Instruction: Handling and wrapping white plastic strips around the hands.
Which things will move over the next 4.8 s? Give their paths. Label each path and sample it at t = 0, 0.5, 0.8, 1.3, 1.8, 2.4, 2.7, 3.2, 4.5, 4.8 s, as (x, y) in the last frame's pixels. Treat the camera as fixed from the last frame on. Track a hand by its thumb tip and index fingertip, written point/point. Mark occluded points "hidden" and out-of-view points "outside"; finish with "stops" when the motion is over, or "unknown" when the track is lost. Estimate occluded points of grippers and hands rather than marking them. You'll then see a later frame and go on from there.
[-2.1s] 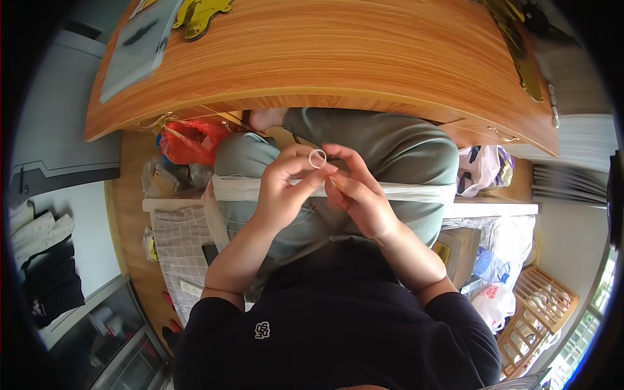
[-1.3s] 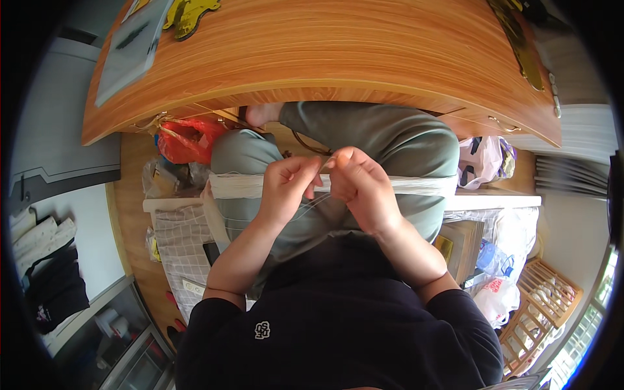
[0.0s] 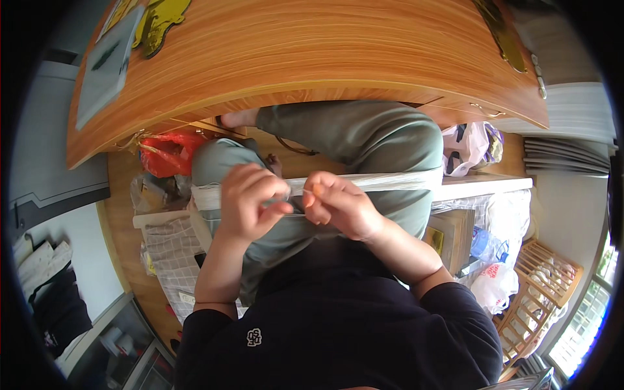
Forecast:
white plastic strip: (292, 196) (286, 184) (295, 171) (299, 176) (295, 177) (286, 177) (294, 160) (285, 202) (295, 185) (300, 182)
left hand: (269, 231)/(290, 184) (232, 182)/(288, 194) (290, 196)/(293, 177) (294, 185)/(302, 175) (292, 171)/(304, 172) (244, 161)/(292, 171) (268, 179)/(304, 167) (234, 189)/(289, 201) (301, 202)/(290, 192) (292, 194)/(297, 191)
right hand: (318, 184)/(310, 202) (303, 189)/(302, 208) (300, 202)/(301, 217) (314, 188)/(307, 206) (293, 205)/(291, 218) (306, 186)/(301, 205) (301, 199)/(298, 217) (314, 184)/(312, 200) (303, 191)/(306, 186) (306, 202)/(308, 193)

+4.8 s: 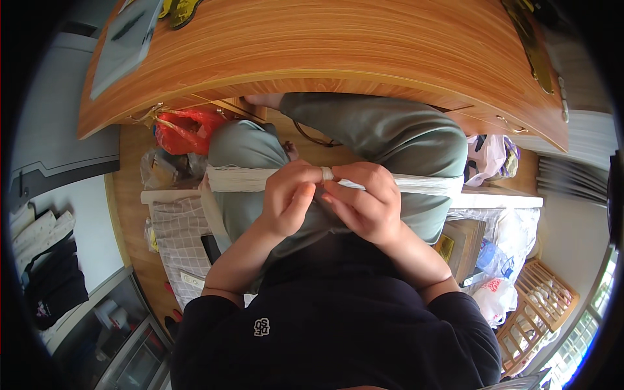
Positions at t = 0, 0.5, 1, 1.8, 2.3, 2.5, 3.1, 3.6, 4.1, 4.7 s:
white plastic strip: (327, 174) (328, 187) (341, 210) (347, 186) (538, 141) (566, 139) (561, 133) (561, 132) stops
left hand: (318, 184)/(321, 182) (329, 195)/(327, 199) (334, 216)/(337, 214) (332, 183)/(327, 174) (302, 162)/(307, 153) (299, 153)/(302, 146) (304, 155)/(307, 148) (314, 219)/(303, 242) (285, 172)/(297, 157) (254, 178)/(285, 154)
right hand: (330, 194)/(334, 185) (341, 192)/(339, 177) (348, 214)/(354, 205) (356, 199)/(347, 179) (538, 147)/(542, 140) (574, 145)/(574, 143) (568, 125)/(566, 125) (565, 148)/(561, 130) (349, 173)/(346, 160) (295, 179)/(294, 171)

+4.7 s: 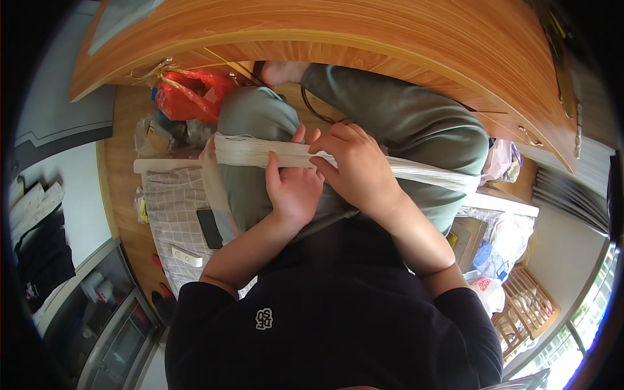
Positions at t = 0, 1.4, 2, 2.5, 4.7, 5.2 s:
white plastic strip: hidden hidden (310, 158) (375, 161) (394, 89) (380, 71)
left hand: (270, 151)/(307, 129) (308, 166)/(318, 143) (302, 156)/(317, 143) (298, 157)/(316, 148) (111, 104)/(119, 133) (126, 95)/(131, 120)
right hand: (320, 158)/(319, 149) (320, 166)/(319, 161) (320, 162)/(321, 156) (447, 173)/(450, 171) unknown

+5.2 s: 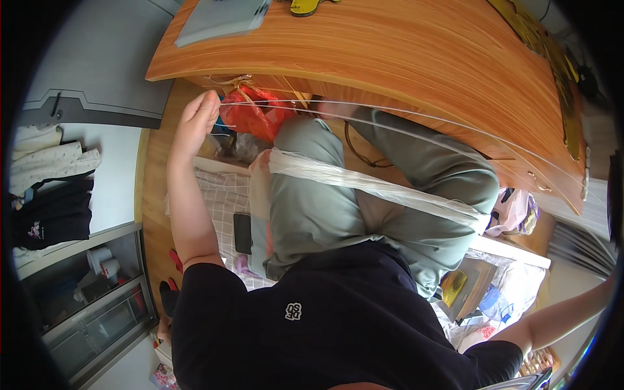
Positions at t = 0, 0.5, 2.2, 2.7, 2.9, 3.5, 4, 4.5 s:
white plastic strip: (414, 119) (414, 211) (380, 208) (385, 198) (366, 236) (373, 191) (383, 222) (393, 203)
left hand: (213, 91)/(211, 113) (220, 146)/(213, 159) (376, 191)/(377, 202) (375, 215)/(381, 202) (370, 226)/(374, 234) (379, 222)/(377, 208) (366, 212)/(395, 218) (386, 223)/(389, 206)

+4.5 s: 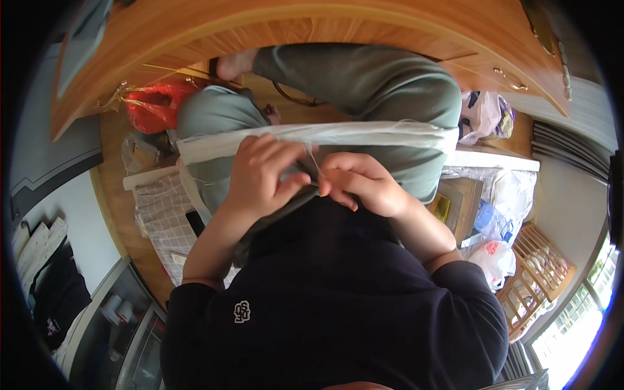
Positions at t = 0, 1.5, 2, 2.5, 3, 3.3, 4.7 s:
white plastic strip: (311, 152) (304, 141) (306, 151) (317, 186) (318, 197) (329, 181) (564, 103)
left hand: (304, 186)/(312, 156) (307, 164)/(308, 142) (306, 158)/(318, 150) (321, 190)/(320, 184) (325, 209)/(325, 210) (327, 191)/(314, 182) (293, 160)/(294, 155)
right hand: (331, 170)/(328, 190) (329, 170)/(328, 185) (329, 155)/(312, 154) (327, 184)/(325, 174) (323, 200)/(338, 199) (345, 168)/(336, 156) (568, 103)/(565, 99)

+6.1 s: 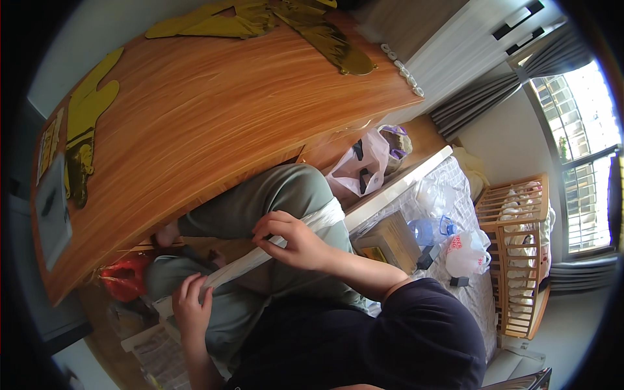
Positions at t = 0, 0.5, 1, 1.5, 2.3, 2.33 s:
left hand: (209, 291)/(204, 280) (209, 293)/(204, 284) (243, 313)/(235, 314) (201, 291)/(195, 271) (205, 285)/(203, 279) (204, 285)/(203, 279)
right hand: (263, 245)/(260, 242) (266, 248)/(263, 245) (243, 268)/(236, 265) (221, 276)/(217, 272) (219, 280)/(218, 275) (222, 280)/(221, 275)

